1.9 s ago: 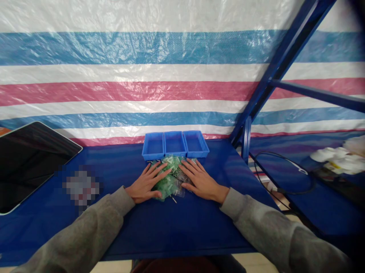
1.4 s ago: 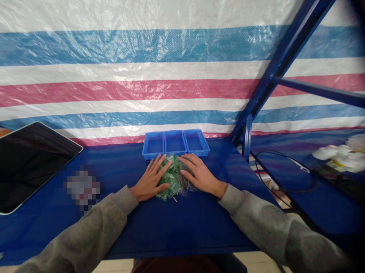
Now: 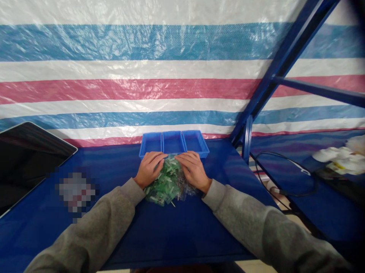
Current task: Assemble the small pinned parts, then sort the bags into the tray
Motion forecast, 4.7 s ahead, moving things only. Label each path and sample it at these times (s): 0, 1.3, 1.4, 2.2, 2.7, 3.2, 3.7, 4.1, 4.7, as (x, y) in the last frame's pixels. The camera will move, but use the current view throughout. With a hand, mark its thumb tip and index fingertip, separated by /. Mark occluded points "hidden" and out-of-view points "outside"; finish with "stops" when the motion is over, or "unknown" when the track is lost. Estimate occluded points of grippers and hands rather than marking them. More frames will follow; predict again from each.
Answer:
left hand: (163, 162)/(168, 157) (166, 166)/(167, 163) (166, 165)/(167, 163) (166, 165)/(169, 159) (165, 164)/(168, 160) (167, 166)/(168, 163) (167, 166)/(169, 164) (167, 168)/(169, 162) (168, 168)/(170, 160)
right hand: (182, 164)/(172, 159) (178, 163)/(178, 164) (178, 163)/(178, 163) (184, 162)/(177, 156) (182, 165)/(176, 158) (181, 163)/(178, 163) (179, 165)/(176, 163) (180, 164)/(178, 163) (182, 165)/(177, 159)

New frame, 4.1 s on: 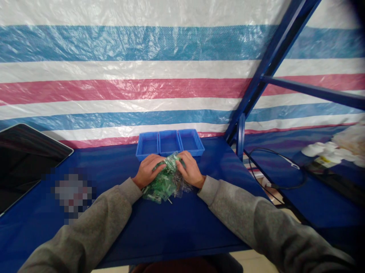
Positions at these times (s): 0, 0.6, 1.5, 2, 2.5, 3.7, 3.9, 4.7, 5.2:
small clear bag with green parts: (171, 160) (170, 158) (169, 161) (173, 160) (173, 156) (170, 158) (168, 161) (169, 160) (171, 151)
left hand: (164, 167)/(166, 161) (165, 167)/(167, 159) (164, 169)/(166, 167) (165, 172)/(171, 163) (165, 172)/(171, 161) (164, 166)/(166, 155) (164, 165)/(166, 160) (161, 163)/(164, 158) (160, 161)/(163, 155)
right hand: (177, 163)/(175, 162) (179, 163)/(173, 157) (177, 162)/(177, 162) (179, 161)/(175, 158) (179, 161)/(179, 155) (178, 162)/(173, 159) (176, 164)/(171, 163) (176, 161)/(174, 161) (180, 152)/(178, 149)

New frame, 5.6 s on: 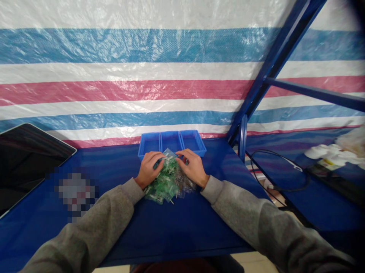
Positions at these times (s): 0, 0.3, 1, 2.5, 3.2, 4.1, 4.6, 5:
small clear bag with metal pins: hidden hidden hidden (183, 159) (173, 162) stops
left hand: (164, 162)/(166, 158) (164, 162)/(166, 158) (162, 161)/(165, 156) (162, 161)/(166, 157) (167, 167)/(168, 163) (167, 168)/(168, 166) stops
right hand: (178, 159)/(175, 154) (176, 160)/(171, 157) (181, 156)/(178, 155) (184, 152)/(183, 153) (176, 163)/(176, 162) (174, 166)/(174, 167) (173, 167)/(172, 169) (173, 166)/(175, 171)

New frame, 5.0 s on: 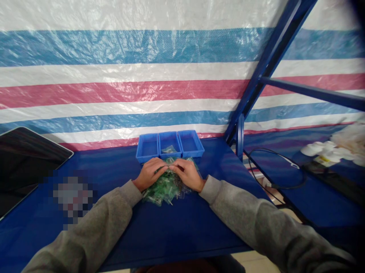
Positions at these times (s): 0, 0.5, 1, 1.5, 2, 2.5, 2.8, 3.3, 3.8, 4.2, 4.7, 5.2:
small clear bag with metal pins: (169, 164) (169, 163) (170, 162) (168, 162) (168, 163) (169, 161) (186, 142) (188, 143) stops
left hand: (166, 170)/(168, 168) (167, 170)/(168, 167) (165, 169)/(168, 165) (162, 165)/(164, 164) (163, 168)/(166, 166) (162, 166)/(163, 158) (160, 163)/(161, 157) (160, 163)/(163, 158) (160, 163)/(164, 160) stops
right hand: (171, 167)/(173, 172) (172, 167)/(173, 171) (173, 165)/(174, 172) (174, 168)/(168, 162) (171, 170)/(170, 169) (174, 163)/(172, 164) (189, 145)/(186, 148) (178, 161)/(176, 160) (179, 178)/(175, 179) (176, 206)/(175, 206) (174, 206)/(176, 203) (176, 165)/(176, 170)

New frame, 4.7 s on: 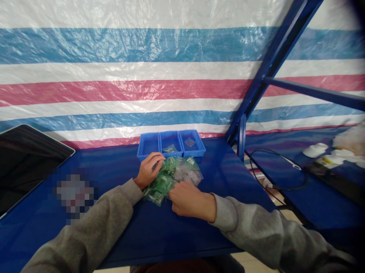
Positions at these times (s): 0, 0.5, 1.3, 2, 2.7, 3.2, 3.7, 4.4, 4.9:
right hand: (175, 204)/(177, 202) (177, 164)/(177, 169) (177, 161)/(175, 163) (174, 164)/(173, 164) (174, 163)/(173, 164) (175, 162)/(176, 169) (176, 163)/(175, 163) stops

